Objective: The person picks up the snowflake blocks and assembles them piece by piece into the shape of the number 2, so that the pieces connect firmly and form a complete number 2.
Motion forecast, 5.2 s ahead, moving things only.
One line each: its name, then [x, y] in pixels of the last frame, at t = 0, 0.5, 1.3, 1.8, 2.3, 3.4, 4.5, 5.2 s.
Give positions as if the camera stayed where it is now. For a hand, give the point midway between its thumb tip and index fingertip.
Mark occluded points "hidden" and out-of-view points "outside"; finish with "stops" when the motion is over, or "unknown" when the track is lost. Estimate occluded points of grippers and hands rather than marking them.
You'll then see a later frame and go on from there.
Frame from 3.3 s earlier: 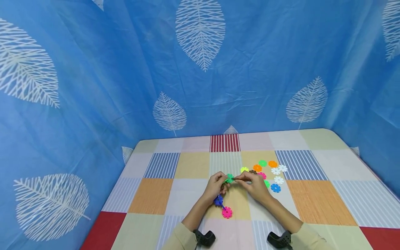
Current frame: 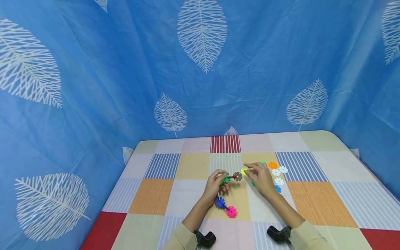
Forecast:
brown snowflake block: [238, 176] [237, 176] [236, 175] [233, 174] [227, 168] [231, 173] stops
yellow snowflake block: [244, 172] [245, 172] [245, 173] [244, 172] [242, 174] [239, 174] [237, 176] [236, 176]
right hand: [246, 169] [247, 173] [248, 173] [246, 172] [244, 175] [241, 176] [240, 179] [239, 179]

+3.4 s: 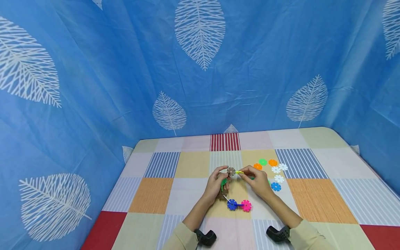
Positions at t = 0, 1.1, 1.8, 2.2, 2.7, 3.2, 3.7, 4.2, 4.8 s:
orange snowflake block: [258, 167] [258, 167] [258, 167] [258, 167] [258, 167] [258, 168] [248, 171] [243, 175] [241, 178]
right hand: [241, 174] [240, 177] [238, 177] [244, 173] [259, 168] [259, 168] [248, 170] [245, 173] [243, 175]

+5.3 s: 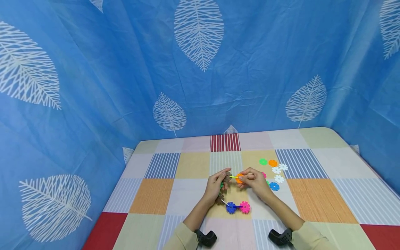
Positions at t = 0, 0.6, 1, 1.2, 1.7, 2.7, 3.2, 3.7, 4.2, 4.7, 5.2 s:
green snowflake block: [255, 181] [255, 181] [255, 181] [255, 181] [255, 181] [255, 179] [252, 174] [249, 175] [248, 175] stops
right hand: [242, 177] [241, 175] [243, 173] [246, 172] [254, 177] [255, 179] [253, 176] [250, 178] stops

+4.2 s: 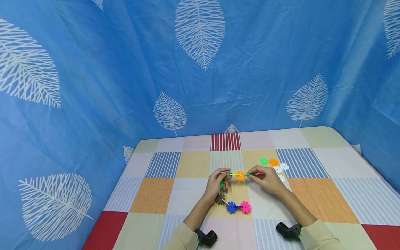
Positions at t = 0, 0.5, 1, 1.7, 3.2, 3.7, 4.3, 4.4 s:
multicolored snowflake block chain: [223, 190] [222, 191] [222, 191] [223, 192] [218, 198] stops
orange snowflake block: [241, 176] [240, 177] [240, 177] [240, 178] [235, 183] stops
green snowflake block: [249, 174] [247, 177] [247, 177] [247, 177] [242, 182] stops
pink snowflake block: hidden hidden hidden hidden [263, 173] [262, 176] [250, 179] [249, 179]
left hand: [230, 172] [230, 173] [230, 173] [231, 174] [236, 181] stops
right hand: [250, 177] [250, 178] [250, 179] [249, 180] [260, 173] [263, 176] [251, 176] [250, 176]

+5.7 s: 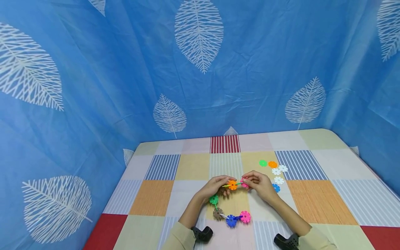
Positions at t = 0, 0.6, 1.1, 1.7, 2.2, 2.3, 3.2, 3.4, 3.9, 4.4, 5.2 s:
light green snowflake block: [261, 186] [261, 186] [262, 185] [261, 183] [253, 181] [252, 181] [250, 183] [251, 184] [250, 182] stops
left hand: [234, 180] [234, 180] [234, 181] [234, 182] [234, 183] [235, 183] [235, 186] [235, 186] [236, 179] [242, 184] [240, 184]
right hand: [245, 180] [258, 179] [262, 187] [261, 183] [257, 182] [256, 182] [252, 185] [252, 186] [252, 184] [253, 182] [275, 188]

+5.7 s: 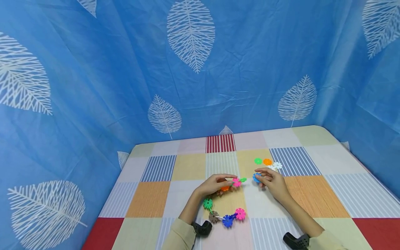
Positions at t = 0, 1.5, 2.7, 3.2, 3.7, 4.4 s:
multicolored snowflake block chain: [212, 203] [211, 204] [220, 167] [230, 156] [233, 167] [233, 167]
brown snowflake block: hidden hidden [222, 163] [235, 153] [238, 168] [239, 168]
yellow snowflake block: hidden hidden [227, 163] [237, 156] [237, 171] [236, 172]
orange snowflake block: [225, 187] [225, 189] [233, 165] [239, 159] [235, 176] [234, 176]
green snowflake block: hidden hidden [238, 166] [242, 163] [233, 180] [231, 181]
pink snowflake block: [237, 183] [236, 184] [245, 168] [245, 167] [231, 186] [228, 186]
light green snowflake block: [243, 180] [243, 182] [250, 170] [247, 172] [228, 191] [226, 191]
light blue snowflake block: [256, 178] [248, 181] [256, 174] [250, 177] [226, 197] [223, 197]
left hand: [236, 181] [237, 183] [214, 165] stops
right hand: [258, 175] [249, 178] [257, 170] [251, 177] [229, 199] [230, 194]

